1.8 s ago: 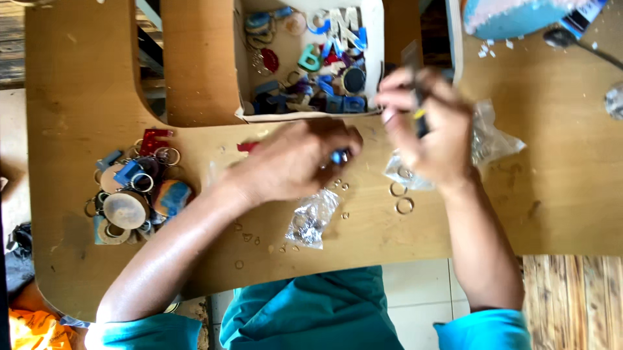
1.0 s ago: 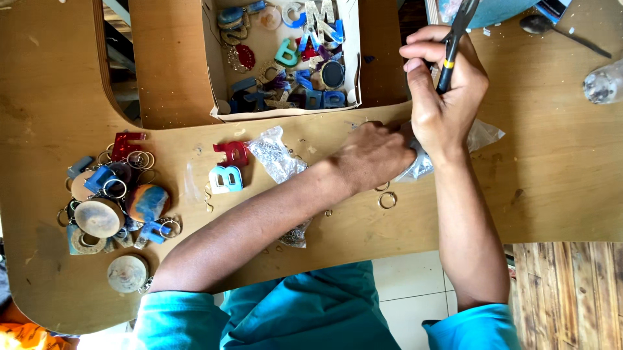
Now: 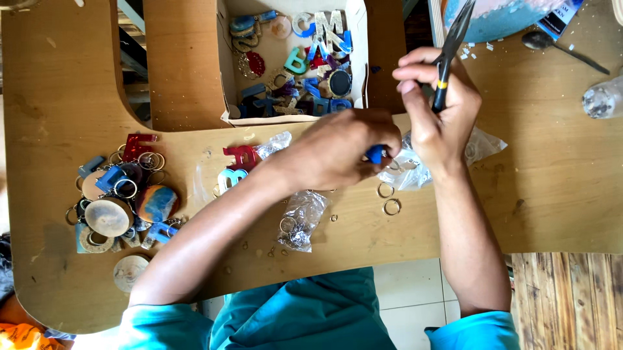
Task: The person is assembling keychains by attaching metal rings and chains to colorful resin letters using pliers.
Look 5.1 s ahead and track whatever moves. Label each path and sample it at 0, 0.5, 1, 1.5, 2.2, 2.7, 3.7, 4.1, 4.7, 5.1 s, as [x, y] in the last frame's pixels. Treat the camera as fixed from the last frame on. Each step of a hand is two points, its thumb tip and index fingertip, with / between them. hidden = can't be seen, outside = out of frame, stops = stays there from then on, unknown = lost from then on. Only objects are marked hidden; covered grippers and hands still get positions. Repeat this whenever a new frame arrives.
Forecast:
black needle-nose pliers with yellow bands: [445, 64] [380, 95] [369, 106] [366, 102] [376, 95] [356, 104] [352, 105] stops
dark blue resin letter: [375, 154] [313, 118] [288, 108] [268, 117] [272, 119] [273, 142] [273, 138] [272, 138] [274, 140] [277, 142]
metal key ring with short chain: [392, 163] [350, 131] [332, 122] [310, 125] [309, 127] [304, 142] stops
left hand: [378, 166]/[389, 159] [342, 132]/[345, 123] [316, 118]/[320, 111] [278, 133]/[290, 125] [281, 132]/[289, 127] [289, 154]/[287, 145] [290, 146]/[286, 139] [289, 148]/[285, 142] [291, 148]/[288, 143] [292, 150]/[290, 145]
right hand: [409, 79]/[396, 78] [357, 144]/[352, 128] [337, 144]/[334, 138] [334, 133]/[330, 129] [337, 130]/[338, 123] [327, 134]/[327, 131] stops

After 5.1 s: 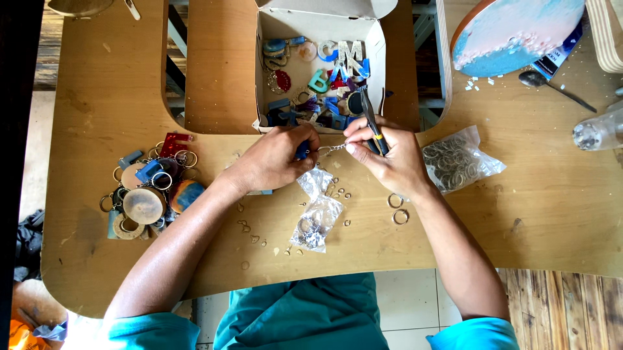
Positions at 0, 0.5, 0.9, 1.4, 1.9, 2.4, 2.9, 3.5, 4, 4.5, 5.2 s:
black needle-nose pliers with yellow bands: [371, 121] [401, 98] [371, 121] [356, 132] [364, 127] [374, 125] [373, 135] [346, 149] [344, 150] [343, 150] [343, 160]
dark blue resin letter: [303, 150] [304, 148] [306, 150] [301, 145] [294, 141] [304, 155] [310, 158] [293, 137] [292, 139] [287, 142] [286, 154]
left hand: [316, 158]/[315, 153] [317, 155]/[317, 149] [323, 160]/[324, 153] [323, 150]/[323, 145] [315, 146]/[315, 142] [326, 156]/[330, 149] [337, 160]/[339, 156] [321, 134]/[324, 129] [320, 134]/[322, 132] [314, 130]/[320, 137] [308, 146]/[309, 152]
right hand: [348, 146]/[347, 143] [382, 113]/[372, 115] [349, 143]/[340, 134] [332, 166]/[330, 154] [338, 159]/[335, 152] [342, 155]/[347, 146] [341, 158]/[339, 152] [350, 154]/[334, 154] [352, 156]/[337, 161] [353, 154]/[344, 157] [361, 162]/[361, 171]

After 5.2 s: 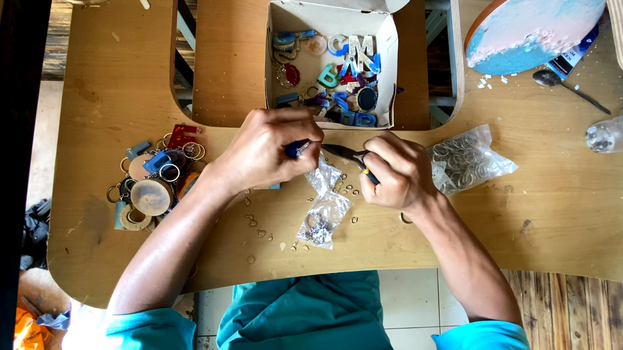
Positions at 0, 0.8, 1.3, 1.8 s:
metal key ring with short chain: [329, 141] [328, 144] [326, 161] [325, 154]
left hand: [319, 141]/[320, 148] [316, 155]/[319, 129] [324, 146]/[332, 150] [322, 147]/[322, 145]

